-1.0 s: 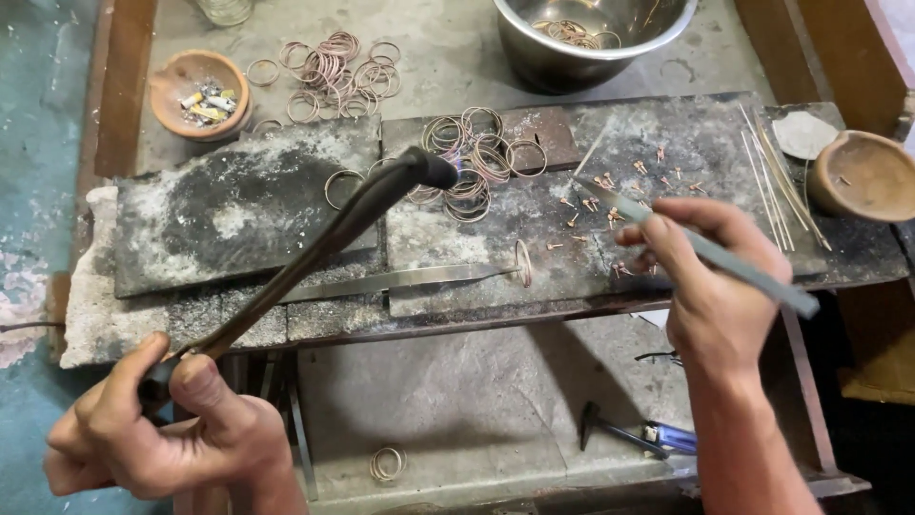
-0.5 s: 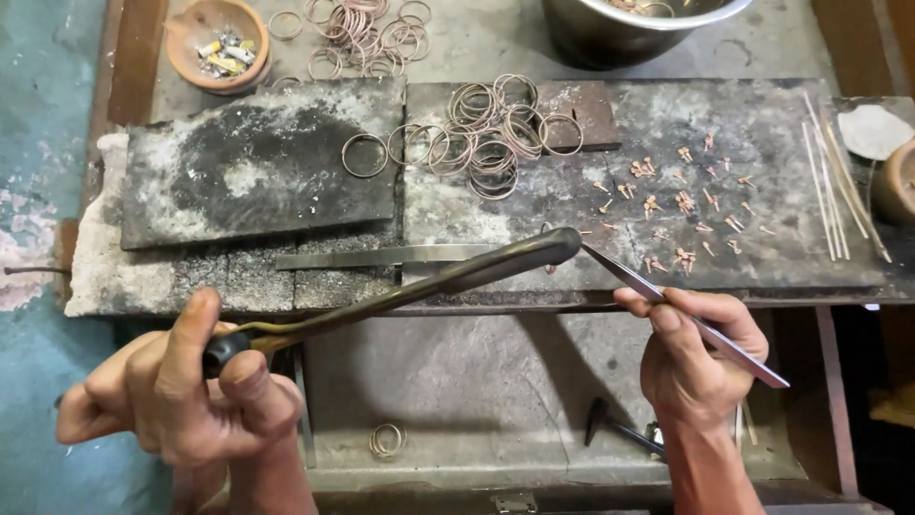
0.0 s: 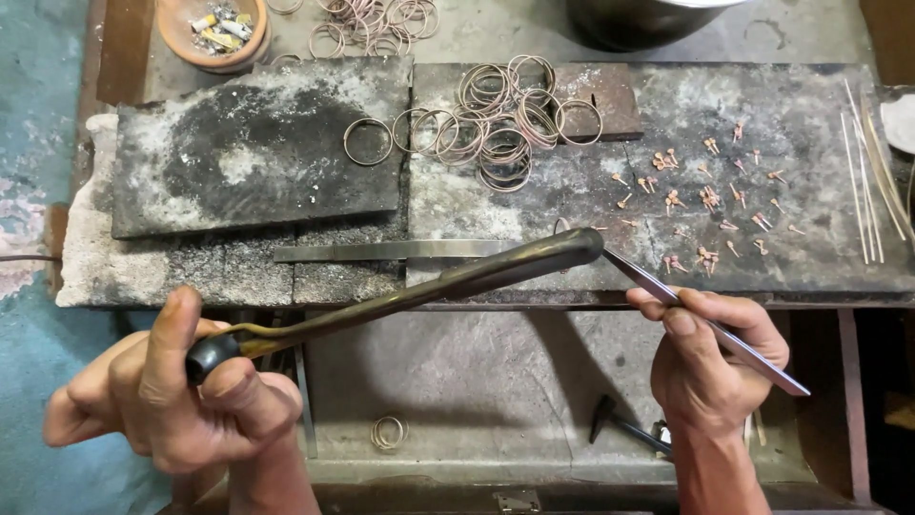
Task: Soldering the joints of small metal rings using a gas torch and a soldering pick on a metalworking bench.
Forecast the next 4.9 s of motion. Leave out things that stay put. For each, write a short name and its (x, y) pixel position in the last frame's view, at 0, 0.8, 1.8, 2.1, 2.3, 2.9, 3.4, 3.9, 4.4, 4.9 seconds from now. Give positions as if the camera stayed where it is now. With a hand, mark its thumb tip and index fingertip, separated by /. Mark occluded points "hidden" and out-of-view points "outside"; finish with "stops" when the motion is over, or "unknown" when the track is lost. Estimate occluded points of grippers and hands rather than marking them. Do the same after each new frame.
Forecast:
brass gas torch: (405, 298) (401, 308) (401, 304) (401, 303) (401, 303) (359, 264) (335, 260) (332, 268) (335, 260) (332, 256)
long steel tweezers: (706, 323) (699, 319) (705, 323) (705, 324) (705, 325) (737, 298) (786, 202) (754, 330) (770, 294) (777, 296)
short thin solder wire: hidden hidden hidden hidden hidden (644, 171) (633, 133) stops
left hand: (213, 374)/(186, 294) (205, 385)/(170, 296) (208, 377)/(175, 294) (212, 375)/(178, 295) (213, 374)/(180, 295) (194, 364)/(136, 287) (169, 358)/(113, 283) (175, 352)/(103, 294) (178, 348)/(123, 273) (176, 357)/(115, 280)
right hand: (678, 318)/(691, 302) (675, 323)/(693, 302) (672, 324)/(687, 303) (670, 324)/(686, 304) (669, 322)/(684, 304) (700, 274)/(711, 261) (702, 172)/(708, 169) (695, 291)/(718, 275) (709, 263)/(719, 253) (714, 264)/(718, 257)

